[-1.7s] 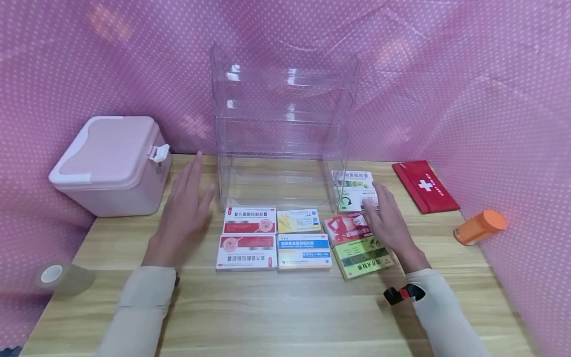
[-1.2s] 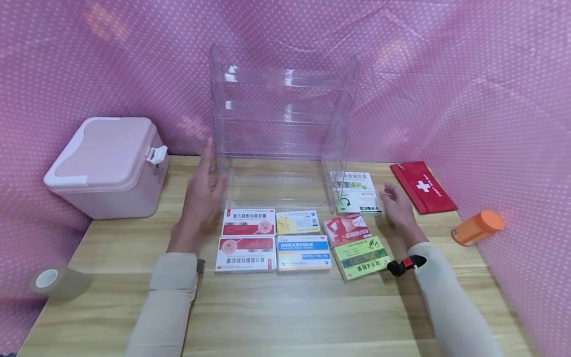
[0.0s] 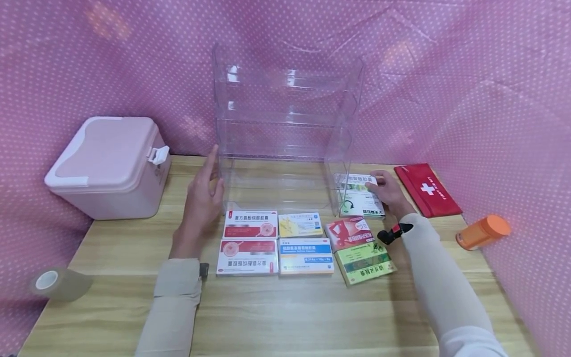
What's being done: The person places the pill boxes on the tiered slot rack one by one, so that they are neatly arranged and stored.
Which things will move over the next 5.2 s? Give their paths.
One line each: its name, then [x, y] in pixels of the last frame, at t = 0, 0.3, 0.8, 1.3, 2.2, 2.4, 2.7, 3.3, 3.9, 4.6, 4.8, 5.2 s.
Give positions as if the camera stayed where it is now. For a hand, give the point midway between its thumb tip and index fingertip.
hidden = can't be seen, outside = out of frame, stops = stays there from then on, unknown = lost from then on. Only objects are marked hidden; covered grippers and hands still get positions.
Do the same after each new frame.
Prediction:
white pill box with green picture strip: [358, 183] [359, 183] [363, 183] [365, 183] [368, 182] [369, 181] [370, 181] [374, 181] [383, 180] [390, 178] [391, 176] [391, 171]
right hand: [364, 177] [365, 180] [372, 178] [376, 178] [381, 177] [382, 176] [383, 175] [390, 176] [398, 178] [407, 177] [407, 176] [409, 169]

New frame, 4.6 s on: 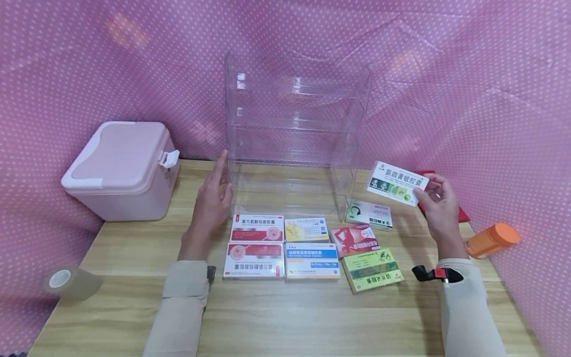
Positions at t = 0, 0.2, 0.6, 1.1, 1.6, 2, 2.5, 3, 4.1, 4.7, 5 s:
white pill box with green picture strip: [397, 183] [397, 181] [398, 176] [397, 170] [394, 163] [392, 155] [389, 148] [379, 143] [347, 121] [340, 84] [339, 62]
right hand: [414, 183] [414, 181] [416, 175] [415, 169] [412, 163] [412, 159] [409, 151] [400, 142] [367, 118] [360, 81] [359, 60]

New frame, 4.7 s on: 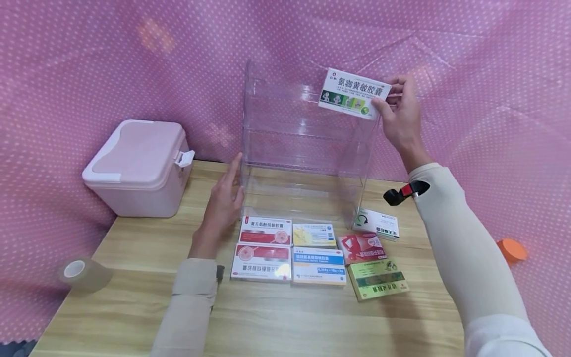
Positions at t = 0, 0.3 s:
white pill box with green picture strip: [355, 94] [355, 74]
right hand: [375, 92] [375, 72]

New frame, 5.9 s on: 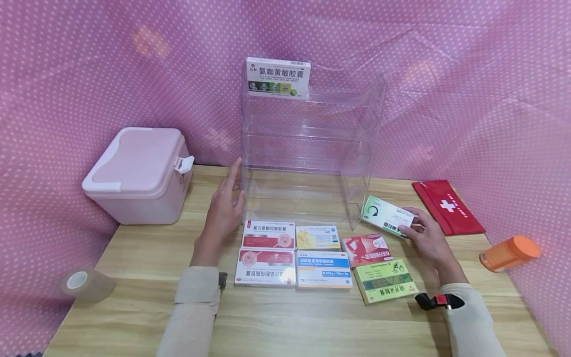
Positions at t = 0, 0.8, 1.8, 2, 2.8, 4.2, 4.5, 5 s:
white and green pill box with circular arrow: [387, 216] [391, 211] [399, 197] [403, 192] [419, 143] [358, 61] [350, 66] [335, 83]
right hand: [396, 217] [401, 212] [409, 198] [412, 194] [433, 146] [375, 58] [368, 59] [356, 76]

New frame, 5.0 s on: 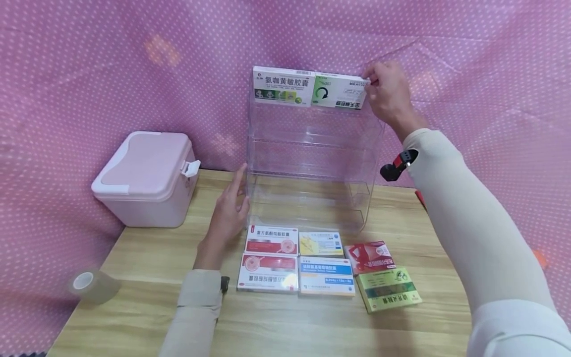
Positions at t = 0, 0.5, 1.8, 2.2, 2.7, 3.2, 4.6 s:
right hand: [362, 85] [360, 89] [382, 228] [372, 249] [373, 250] [378, 249] [387, 248]

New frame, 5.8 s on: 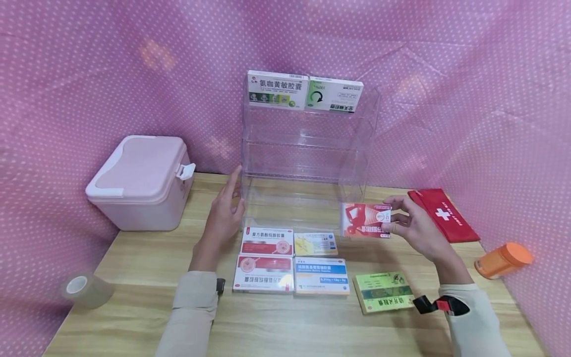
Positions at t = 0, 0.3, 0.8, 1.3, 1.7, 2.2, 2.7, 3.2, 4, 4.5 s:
small red pill box: [367, 220] [361, 201] [348, 160] [339, 120] [328, 108] [315, 117] [282, 126] [271, 124] stops
right hand: [378, 214] [374, 197] [363, 158] [353, 119] [341, 106] [328, 111] [297, 121] [288, 121] [337, 140] [384, 201]

